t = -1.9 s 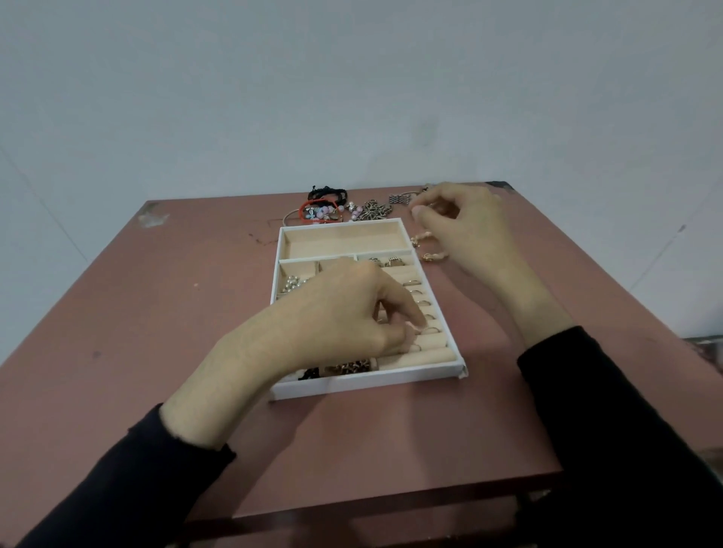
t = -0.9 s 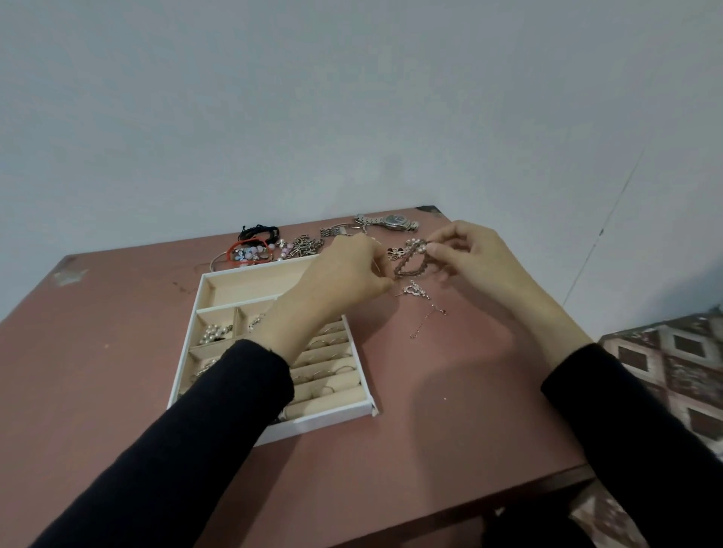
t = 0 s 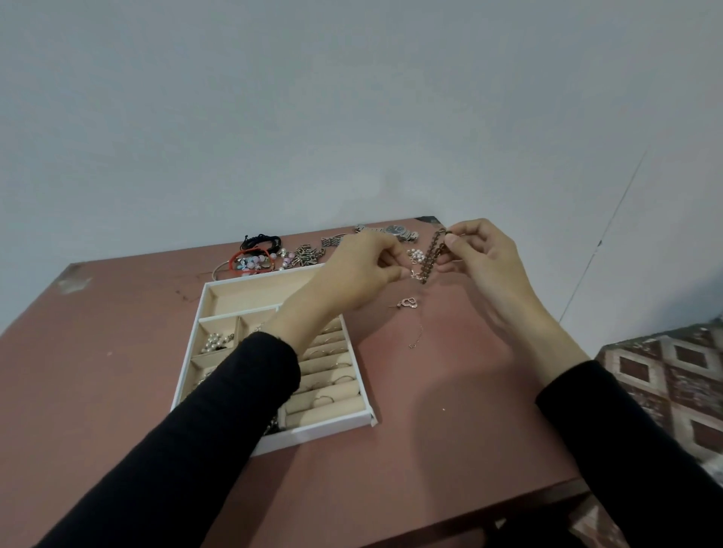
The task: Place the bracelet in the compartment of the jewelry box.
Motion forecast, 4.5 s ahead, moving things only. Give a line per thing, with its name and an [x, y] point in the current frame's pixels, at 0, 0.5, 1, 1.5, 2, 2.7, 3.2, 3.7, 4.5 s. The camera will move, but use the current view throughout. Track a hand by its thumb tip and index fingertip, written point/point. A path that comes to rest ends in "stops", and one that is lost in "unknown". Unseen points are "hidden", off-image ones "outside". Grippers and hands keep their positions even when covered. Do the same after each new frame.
brown bead bracelet: [433, 255] [341, 250] [275, 271] [272, 273] [270, 273] [233, 351] [233, 369] [235, 368] [243, 366]
silver link bracelet: [413, 275] [290, 239] [233, 263] [241, 282] [261, 330] stops
left hand: [407, 271]/[407, 269] [280, 241]/[288, 237] [210, 267]/[225, 262] [228, 284]/[238, 283] [253, 316]/[268, 313] [209, 290]/[217, 280] stops
right hand: [448, 236]/[447, 234] [362, 227]/[362, 222] [302, 244]/[300, 239] [301, 246]/[298, 240] [299, 246]/[294, 239] [261, 320]/[258, 318] [250, 346]/[228, 358] [271, 349]/[233, 354] [257, 360]/[253, 369]

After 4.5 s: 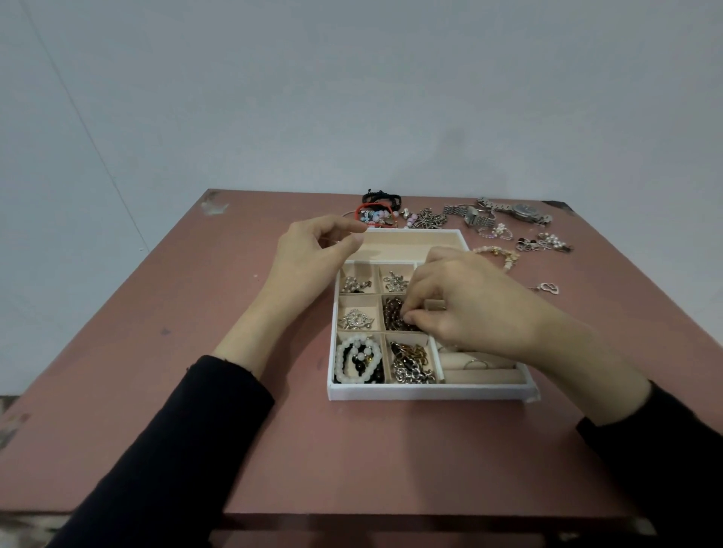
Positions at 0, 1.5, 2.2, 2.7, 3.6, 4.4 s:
peach and gold bead bracelet: [495, 258] [514, 256] [404, 218] [363, 239] [363, 274] [357, 280]
small silver heart trinket: [547, 288] [550, 285] [450, 259] [360, 305] hidden hidden
left hand: [367, 233]/[372, 225] [519, 251]/[499, 252] [386, 189]/[394, 187] [342, 211]/[352, 207] [362, 264]/[367, 261] [356, 270]/[357, 260]
right hand: [403, 311]/[396, 319] [554, 292]/[548, 280] [452, 264]/[452, 256] [358, 302]/[346, 296] [371, 256]/[363, 241] [382, 270]/[351, 275]

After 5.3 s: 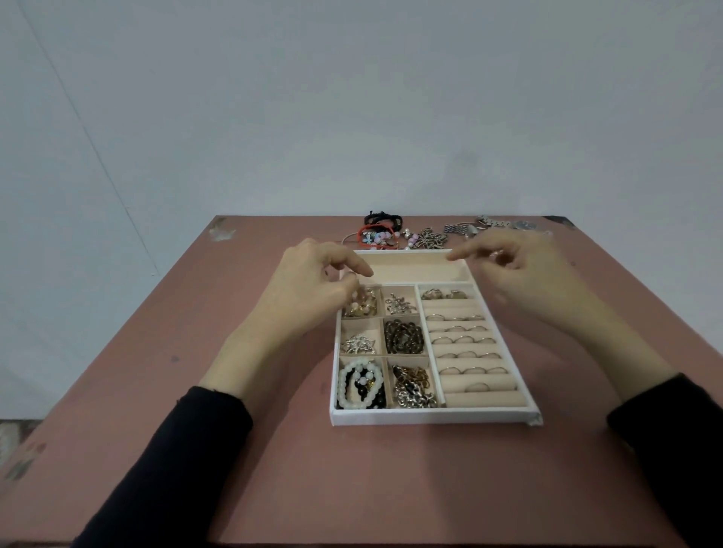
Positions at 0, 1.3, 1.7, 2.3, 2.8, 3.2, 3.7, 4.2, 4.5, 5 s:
pearl strand bracelet: hidden [570, 228] [591, 219] [586, 219] [504, 217] [397, 237] [360, 265] [363, 332] [361, 342] [361, 342]
thin silver charm chain: hidden [533, 261] [539, 266] [535, 235] [457, 188] [369, 219] [347, 238] [345, 248] [353, 265] [360, 325]
left hand: [350, 274]/[375, 275] [533, 258]/[533, 250] [535, 263]/[538, 258] [539, 232]/[537, 231] [454, 186]/[455, 186] [363, 218]/[368, 216] [343, 238]/[349, 238] [344, 240]/[346, 240] [350, 262]/[354, 263] [364, 328]/[367, 327]
right hand: [479, 257]/[446, 256] [604, 200]/[604, 198] [637, 173]/[639, 171] [629, 178]/[630, 175] [542, 164]/[543, 163] [427, 187]/[428, 183] [381, 214]/[381, 212] [359, 317]/[358, 317] [391, 267]/[383, 270] [406, 252]/[393, 253]

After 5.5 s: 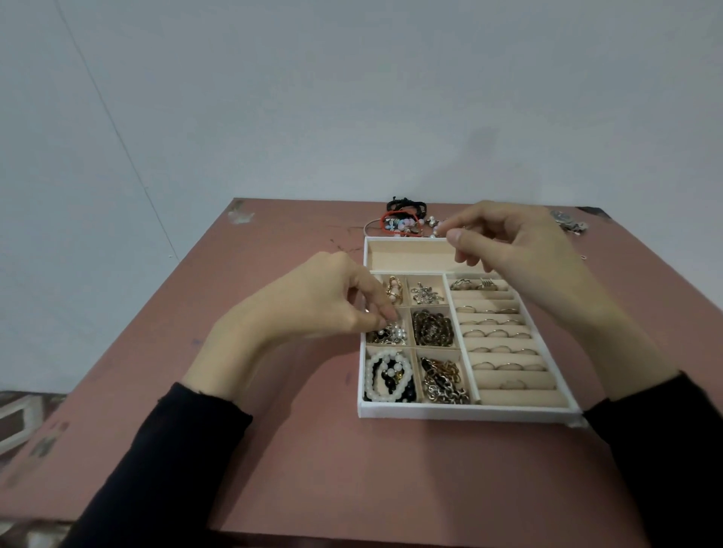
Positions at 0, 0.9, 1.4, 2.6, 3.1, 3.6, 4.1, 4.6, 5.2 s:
thin chain with black bead: hidden [564, 261] [565, 255] [596, 205] [495, 210] [401, 243] [393, 278] [387, 290] hidden
small flower bead loop: hidden hidden hidden [523, 226] [428, 217] [376, 228] [372, 225] [369, 226] [391, 320]
left hand: [387, 323]/[405, 320] [524, 234]/[529, 236] [521, 232]/[529, 234] [526, 213]/[521, 215] [419, 198]/[420, 206] [361, 216]/[367, 218] [357, 210]/[361, 213] [358, 211]/[362, 214] [398, 294]/[399, 299]
right hand: [450, 231]/[434, 230] [573, 255]/[588, 264] [575, 253]/[577, 259] [618, 189]/[624, 188] [514, 189]/[520, 187] [408, 219]/[409, 216] [387, 263]/[393, 263] [384, 281]/[375, 280] [431, 237]/[422, 239]

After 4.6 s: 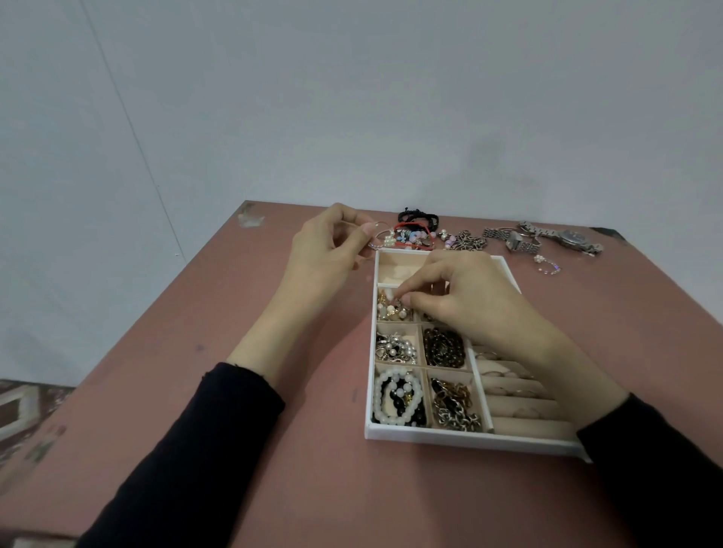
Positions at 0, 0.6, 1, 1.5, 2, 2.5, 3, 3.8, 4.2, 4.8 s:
small flower bead loop: [383, 238] [401, 337] [398, 348] hidden hidden hidden hidden hidden hidden hidden
small flower bead loop: [546, 266] hidden hidden hidden [543, 264] [548, 246] [526, 243] [507, 233] [481, 238] [451, 264]
red cord bracelet: [412, 234] [412, 234] [412, 234] [412, 234] [414, 236] [416, 238] [418, 240] [424, 199] [411, 266] [407, 273]
left hand: [372, 223]/[377, 226] [410, 310]/[410, 315] [415, 335]/[411, 328] [466, 278]/[460, 289] [468, 232]/[486, 239] [438, 215]/[450, 217] [406, 226]/[412, 222] [408, 179]/[420, 170] [402, 254]/[405, 248] [401, 240]/[396, 244]
right hand: [396, 296]/[387, 293] [446, 253]/[436, 254] [448, 254]/[438, 255] [501, 251]/[489, 251] [557, 274]/[547, 269] [562, 238]/[559, 243] [544, 233]/[543, 237] [529, 225]/[525, 228] [499, 228]/[495, 231] [467, 253]/[460, 253]

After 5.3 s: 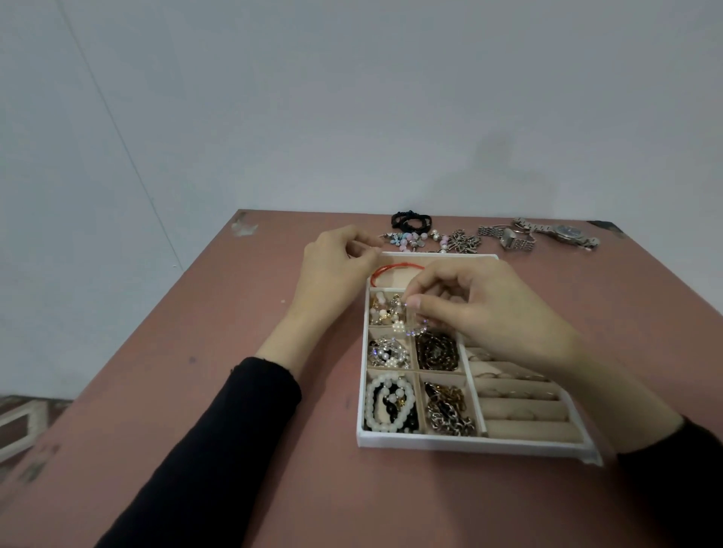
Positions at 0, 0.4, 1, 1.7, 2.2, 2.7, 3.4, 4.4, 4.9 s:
small flower bead loop: [409, 322] [386, 350] [389, 349] hidden hidden hidden hidden hidden hidden
pink bead bracelet: [423, 240] [423, 240] [423, 240] [423, 242] [425, 229] [375, 188] [351, 216] [357, 220] [356, 219]
silver bangle with blue charm: [396, 241] [396, 241] [396, 241] [396, 241] [396, 241] [396, 241] [420, 226] [398, 270] [393, 270]
left hand: [377, 249]/[387, 247] [377, 246]/[389, 245] [383, 230]/[388, 232] [410, 229]/[404, 230] [433, 199]/[420, 213] [383, 139]/[373, 154] [350, 174]/[348, 182] [358, 179]/[355, 188] [357, 180]/[353, 186]
right hand: [405, 302]/[402, 307] [381, 331]/[374, 330] [455, 259]/[452, 264] [494, 241]/[484, 248] [497, 242]/[488, 248] [433, 224]/[432, 228] [425, 203]/[424, 206] [419, 259]/[426, 272] [407, 260]/[402, 263]

